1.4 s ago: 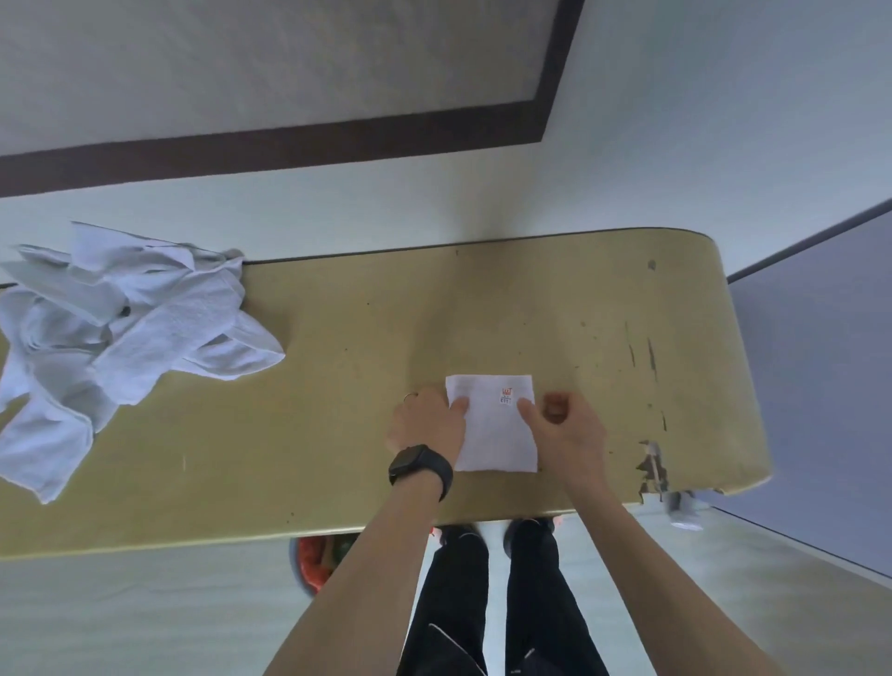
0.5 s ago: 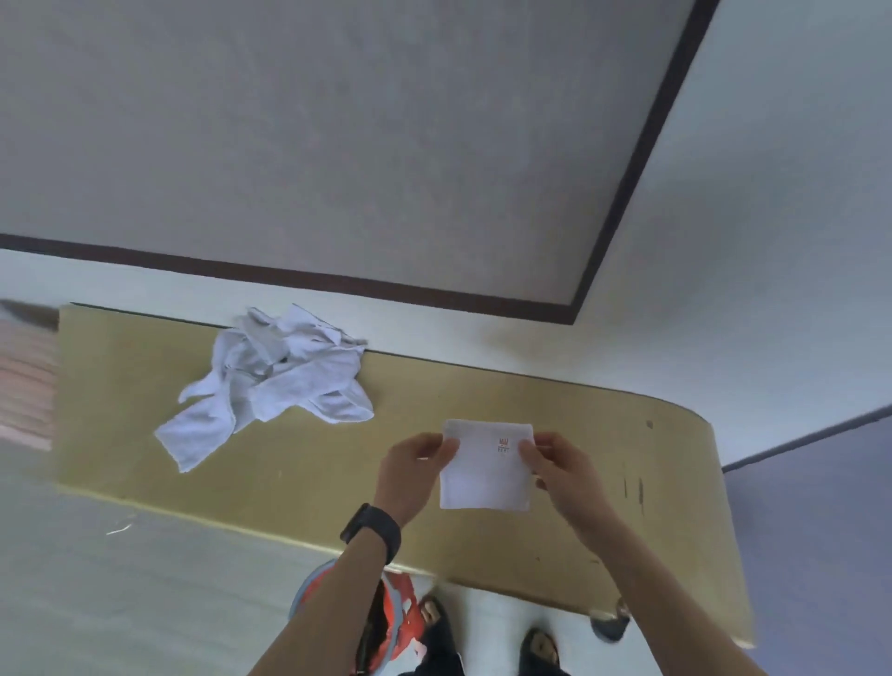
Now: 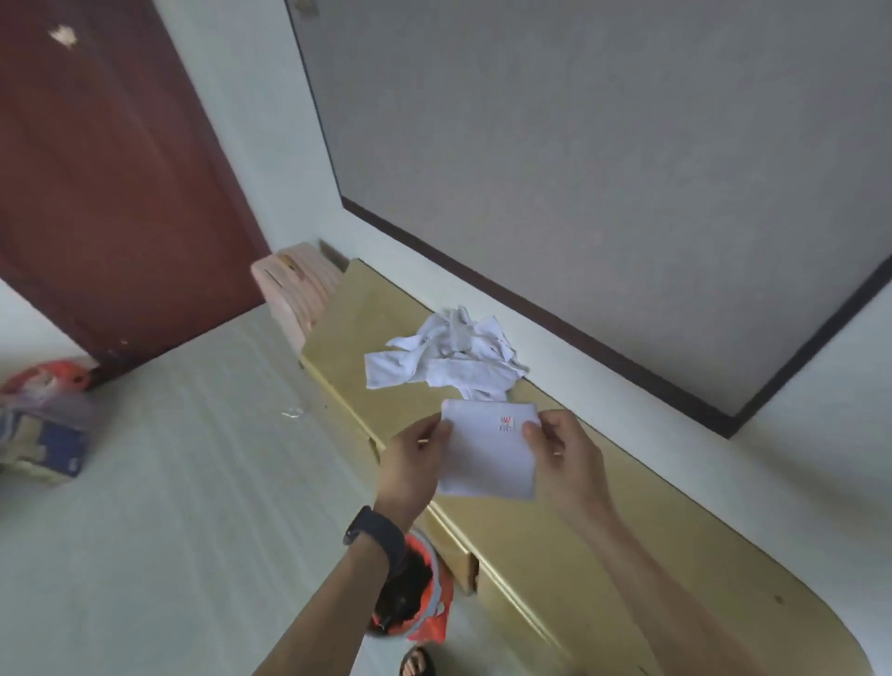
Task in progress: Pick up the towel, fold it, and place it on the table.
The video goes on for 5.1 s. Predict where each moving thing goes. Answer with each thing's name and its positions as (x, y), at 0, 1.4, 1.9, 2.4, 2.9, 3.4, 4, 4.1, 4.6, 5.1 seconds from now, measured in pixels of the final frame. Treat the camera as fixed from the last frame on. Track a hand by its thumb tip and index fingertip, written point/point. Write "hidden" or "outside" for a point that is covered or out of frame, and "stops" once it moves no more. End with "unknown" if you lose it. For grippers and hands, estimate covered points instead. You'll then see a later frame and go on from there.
white towel with red tag: (488, 449) outside outside outside outside outside outside outside outside outside
left hand: (446, 422)/(451, 419) outside outside outside outside outside outside outside outside outside
right hand: (528, 428)/(532, 432) outside outside outside outside outside outside outside outside outside

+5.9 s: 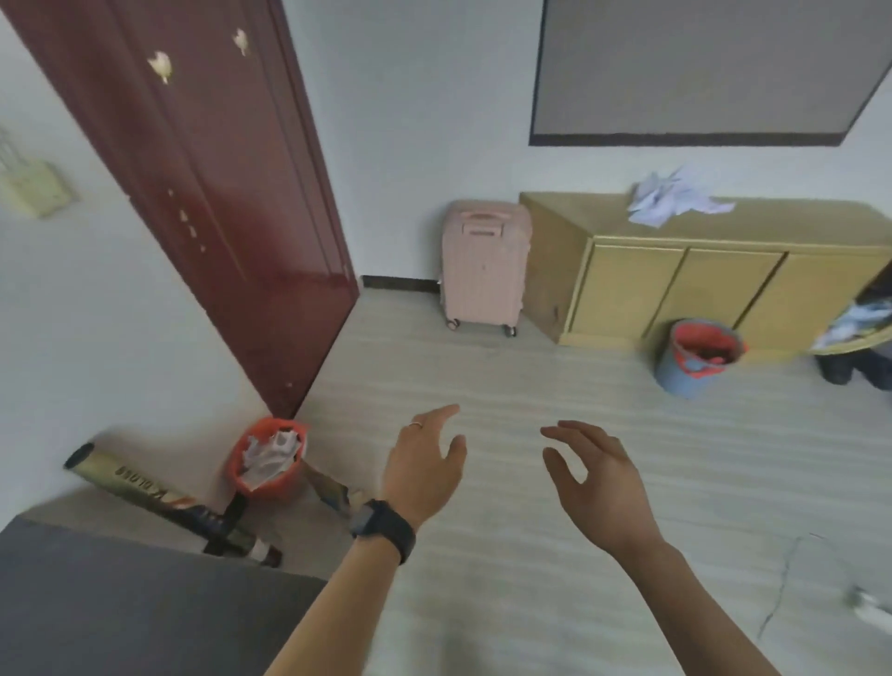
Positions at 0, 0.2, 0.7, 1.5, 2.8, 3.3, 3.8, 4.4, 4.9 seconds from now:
white towel: hidden hidden hidden hidden (732, 186) (731, 184) (744, 172) (868, 79) outside
crumpled white towel: (686, 198) (686, 198) (686, 198) (686, 198) (686, 198) (686, 198) (686, 198) (760, 170) (740, 187)
left hand: (460, 435)/(457, 403) (577, 362)/(571, 336) (768, 273)/(764, 257) (876, 192)/(875, 187) (761, 196)/(751, 195) (728, 199)/(716, 202) (742, 192)/(733, 195) (828, 87)/(828, 88) (886, 89)/(886, 91)
right hand: (549, 458)/(543, 435) (683, 385)/(678, 365) (889, 314)/(888, 296) outside (792, 211)/(782, 209) (786, 215)/(778, 209) (784, 217)/(778, 208) (845, 100)/(837, 94) (891, 105)/outside

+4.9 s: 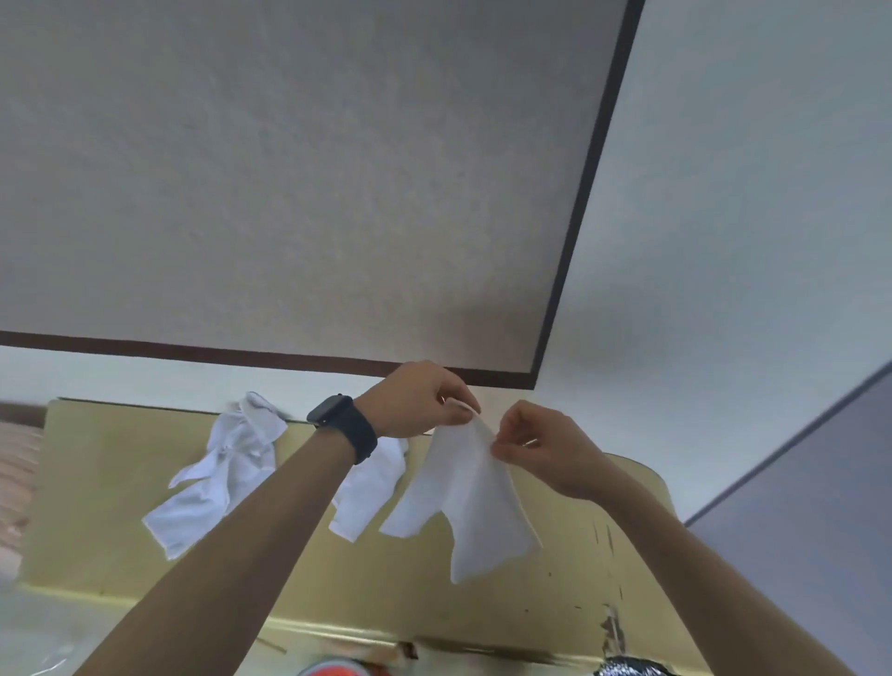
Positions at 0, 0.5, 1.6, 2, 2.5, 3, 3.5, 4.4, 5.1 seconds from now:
white towel: (467, 495) (581, 500) (524, 514) (505, 480) (501, 500) (500, 510) (501, 503) (492, 492) (489, 497)
left hand: (471, 411)/(479, 410) (543, 439)/(544, 442) (463, 471)/(461, 473) (456, 459)/(455, 469) (444, 524)/(437, 524) (443, 544)/(438, 536) (469, 532)/(457, 504) (481, 483)/(501, 466) (470, 593)/(471, 558)
right hand: (492, 447)/(502, 441) (583, 500)/(586, 506) (582, 493)/(584, 501) (560, 475)/(559, 483) (562, 540)/(562, 539) (564, 547)/(565, 549) (546, 529)/(553, 511) (510, 563)/(523, 557) (491, 603)/(503, 558)

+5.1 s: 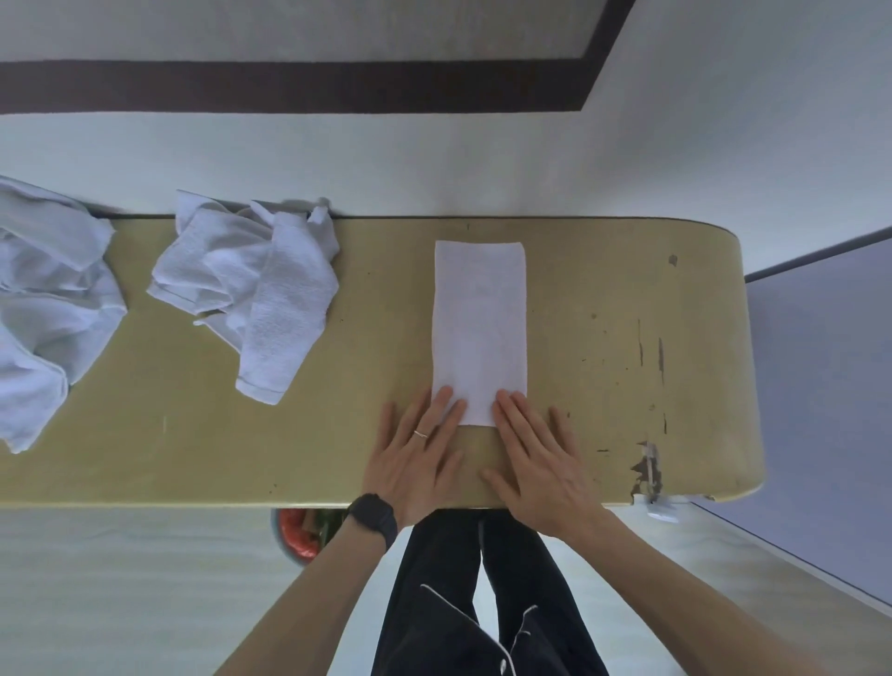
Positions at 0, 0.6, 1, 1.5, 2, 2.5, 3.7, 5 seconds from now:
white towel: (479, 332) (482, 420) (481, 414) (479, 374) (480, 360) (483, 354) (494, 374) (457, 456)
left hand: (456, 451)/(456, 404) (433, 524)/(460, 490) (449, 489)/(449, 484) (448, 338)/(453, 331) (448, 305)/(452, 308) (449, 303)/(450, 307) (473, 381)/(461, 361) (426, 476)/(413, 449)
right hand: (486, 463)/(503, 402) (525, 510)/(509, 493) (517, 504)/(509, 490) (524, 347)/(516, 338) (528, 323)/(519, 332) (529, 310)/(528, 317) (519, 378)/(514, 353) (468, 435)/(468, 425)

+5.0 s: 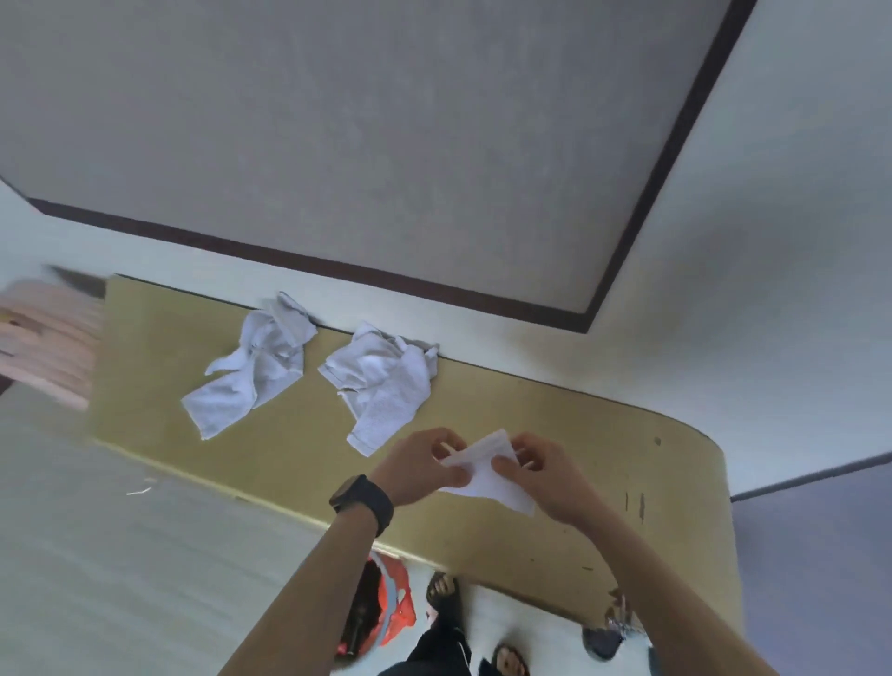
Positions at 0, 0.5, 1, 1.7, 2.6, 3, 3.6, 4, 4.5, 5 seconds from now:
white towel: (488, 471) outside outside hidden hidden hidden hidden hidden hidden hidden
left hand: (470, 476)/(466, 462) outside outside unknown
right hand: (496, 459)/(497, 458) (268, 653)/(300, 638) outside unknown

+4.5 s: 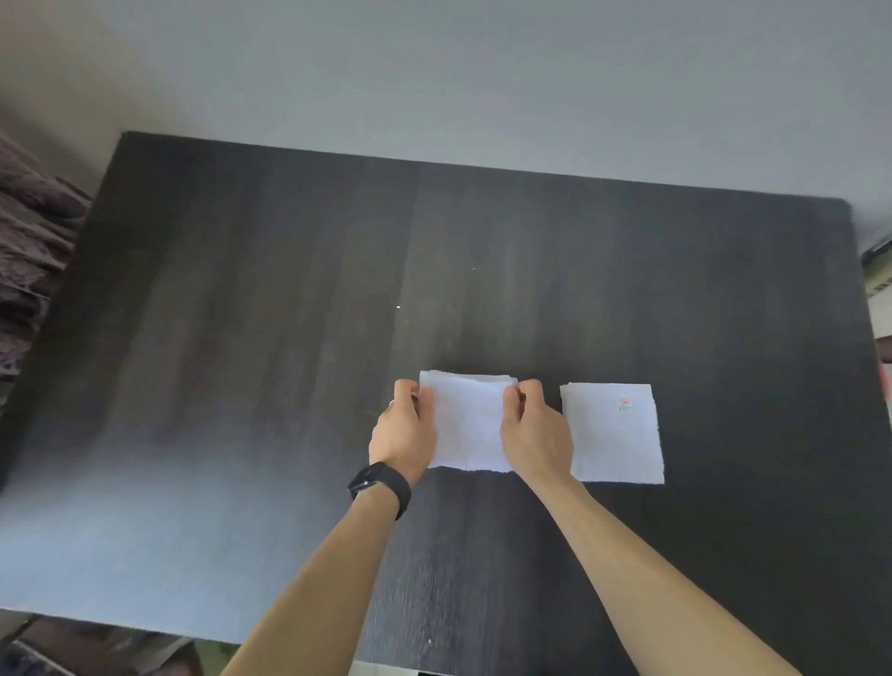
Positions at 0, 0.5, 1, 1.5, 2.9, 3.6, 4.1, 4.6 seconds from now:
left hand: (422, 392)/(421, 399) (432, 386)/(427, 395) (460, 423)/(449, 378) (466, 425)/(450, 380) unknown
right hand: (516, 388)/(517, 398) (526, 390)/(526, 404) (495, 421)/(503, 384) (496, 423)/(501, 379) unknown

